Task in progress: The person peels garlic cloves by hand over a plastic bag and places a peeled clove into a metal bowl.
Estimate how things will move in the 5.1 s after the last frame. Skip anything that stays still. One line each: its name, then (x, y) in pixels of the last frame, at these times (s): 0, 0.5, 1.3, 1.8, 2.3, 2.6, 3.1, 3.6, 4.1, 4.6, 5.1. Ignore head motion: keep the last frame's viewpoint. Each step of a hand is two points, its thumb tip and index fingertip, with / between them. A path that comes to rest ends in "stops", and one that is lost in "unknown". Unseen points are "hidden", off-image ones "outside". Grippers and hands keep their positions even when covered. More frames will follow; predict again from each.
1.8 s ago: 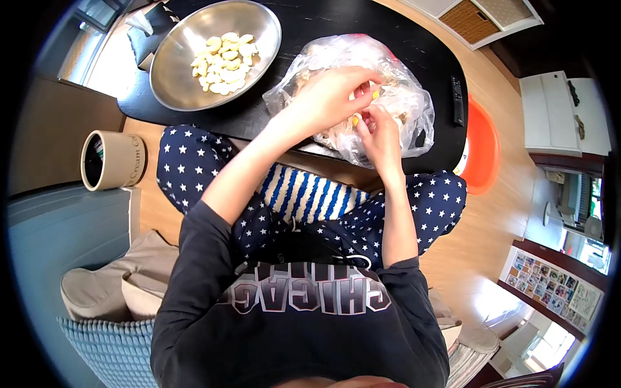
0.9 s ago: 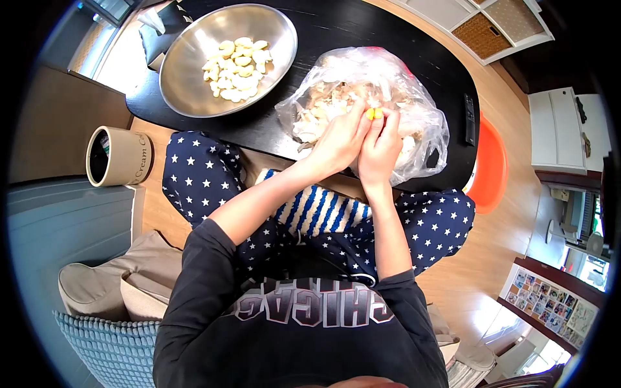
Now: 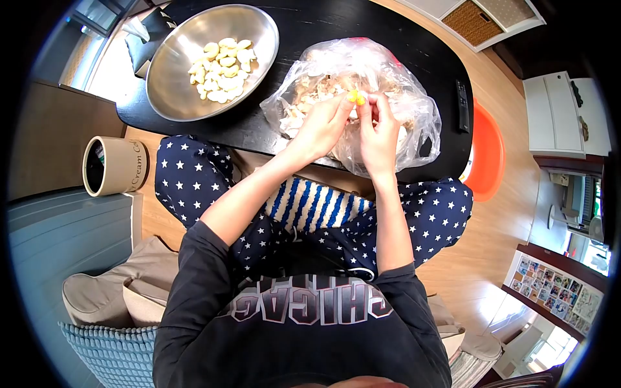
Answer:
garlic clove: (356, 95) (358, 108) (354, 101) (371, 96) (358, 99) (354, 99) (351, 98) (331, 82) (335, 82) (336, 90) (334, 91)
left hand: (352, 100)/(355, 108) (352, 97)/(356, 102) (348, 96)/(353, 102) (355, 132)/(361, 120) (351, 102)/(357, 94) (349, 99)/(356, 97) (345, 102)/(346, 93) (319, 82)/(329, 81) (320, 81)/(330, 80) (331, 88)/(339, 90) (330, 89)/(336, 91)
right hand: (360, 100)/(360, 103) (372, 102)/(367, 102) (355, 107)/(354, 96) (373, 105)/(380, 92) (362, 107)/(369, 94) (363, 106)/(370, 96) (361, 105)/(365, 98) (343, 113)/(348, 107) (354, 85)/(356, 81) (348, 89)/(346, 79) (343, 95)/(347, 87)

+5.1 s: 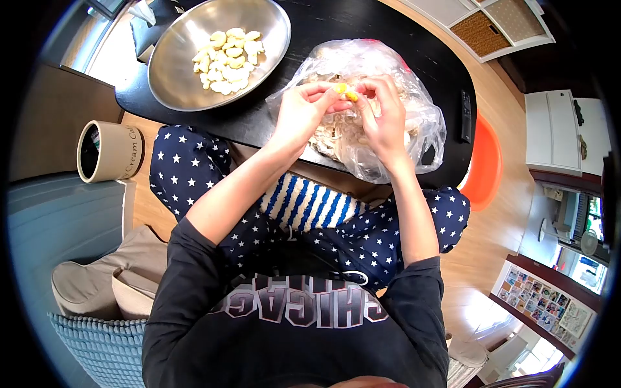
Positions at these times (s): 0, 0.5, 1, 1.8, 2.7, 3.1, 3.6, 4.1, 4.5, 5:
garlic clove: (344, 92) (339, 86) (347, 89) (353, 94) (345, 83) (328, 77) (349, 85) (358, 90) (358, 91) (341, 73)
left hand: (341, 90)/(347, 93) (329, 88)/(338, 91) (333, 88)/(341, 85) (346, 100)/(351, 87) (332, 84)/(348, 78) (319, 79)/(329, 73) (342, 89)/(344, 77) (349, 98)/(354, 86) (351, 100)/(353, 88) (328, 73)/(335, 65)
right hand: (353, 98)/(359, 90) (339, 121)/(343, 114) (361, 99)/(363, 91) (361, 101)/(367, 92) (353, 111)/(357, 104) (354, 118)/(360, 113) (363, 99)/(363, 92) (363, 98)/(367, 92) (362, 100)/(365, 96) (367, 103)/(369, 94)

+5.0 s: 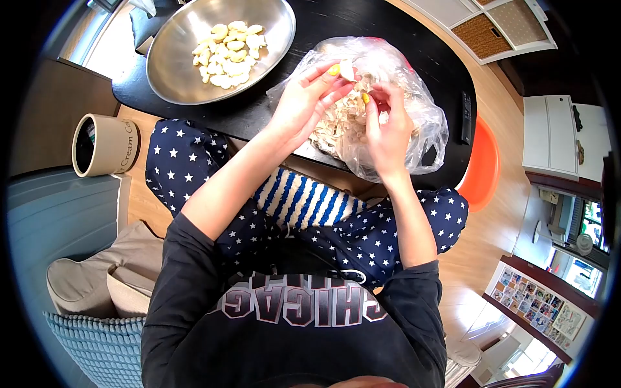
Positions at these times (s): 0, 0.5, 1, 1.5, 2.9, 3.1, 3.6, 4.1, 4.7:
garlic clove: (346, 71) (358, 87) (358, 87) (358, 87) (356, 88) (353, 87) (350, 86) (344, 81) (352, 88)
left hand: (333, 70)/(341, 62) (349, 87)/(354, 78) (350, 88)/(353, 79) (350, 87)/(353, 78) (350, 89)/(351, 82) (346, 86)/(347, 78) (341, 84)/(345, 75) (332, 78)/(336, 71) (343, 87)/(347, 76)
right hand: (371, 102)/(374, 92) (364, 102)/(369, 89) (362, 103)/(363, 93) (361, 103)/(363, 94) (356, 105)/(362, 105) (357, 104)/(368, 93) (362, 103)/(365, 97) (371, 96)/(372, 88) (358, 105)/(359, 97)

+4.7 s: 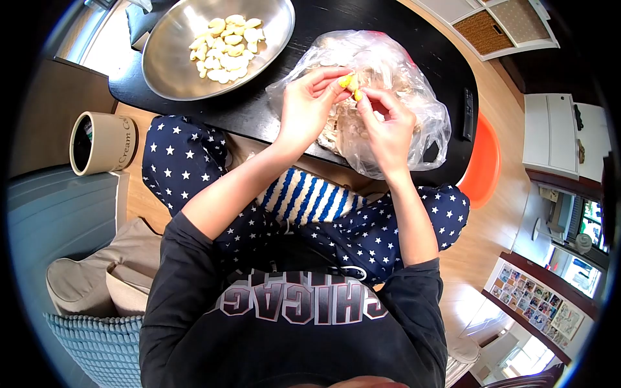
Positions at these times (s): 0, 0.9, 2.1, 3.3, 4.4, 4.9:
garlic clove: (353, 82) (357, 84) (349, 75) (367, 88) (369, 92) (357, 76)
left hand: (344, 82)/(348, 70) (347, 84)/(349, 73) (336, 71)/(350, 66) (357, 87)/(363, 87) (353, 91)/(359, 84) (346, 75)/(355, 73)
right hand: (359, 100)/(361, 92) (361, 99)/(365, 92) (377, 95)/(376, 92) (377, 91)/(375, 83) (373, 99)/(376, 89) (378, 94)/(379, 85)

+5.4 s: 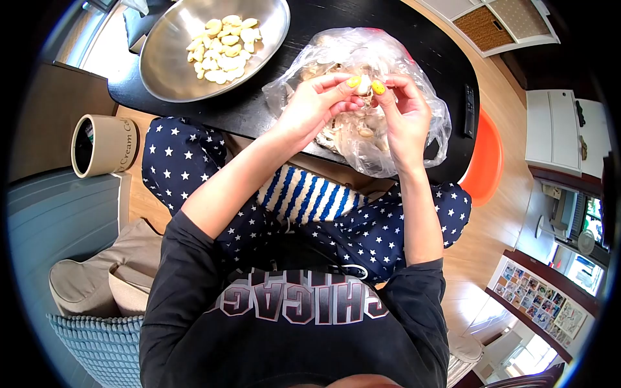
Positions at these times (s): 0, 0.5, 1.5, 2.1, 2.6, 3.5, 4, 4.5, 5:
garlic clove: (364, 85) (367, 91) (340, 66) (349, 75) (355, 85) (350, 90) (351, 89) (351, 90) (345, 75)
left hand: (352, 85)/(362, 82) (356, 88)/(365, 84) (327, 66)/(342, 68) (335, 70)/(347, 72) (345, 86)/(349, 87) (341, 87)/(343, 92) (341, 86)/(343, 92) (339, 90)/(343, 92) (331, 75)/(339, 77)
right hand: (376, 89)/(377, 77) (375, 93)/(378, 80) (358, 108)/(361, 100) (374, 92)/(370, 79) (365, 109)/(357, 95) (358, 118)/(349, 103) (358, 116)/(350, 102) (357, 117)/(349, 103) (377, 89)/(375, 83)

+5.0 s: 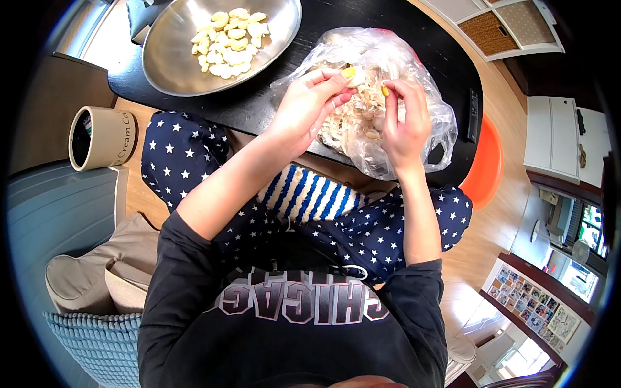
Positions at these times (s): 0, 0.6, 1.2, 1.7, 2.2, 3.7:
garlic clove: (357, 77) (360, 80) (365, 88) (367, 90) (367, 91) (366, 85)
left hand: (343, 75)/(351, 77) (351, 80)/(357, 72) (356, 85)/(358, 79) stops
right hand: (388, 93)/(387, 86) (382, 93)/(382, 91) (376, 97)/(375, 86) (373, 103)/(374, 89) (372, 103)/(375, 92) (376, 98)/(381, 91)

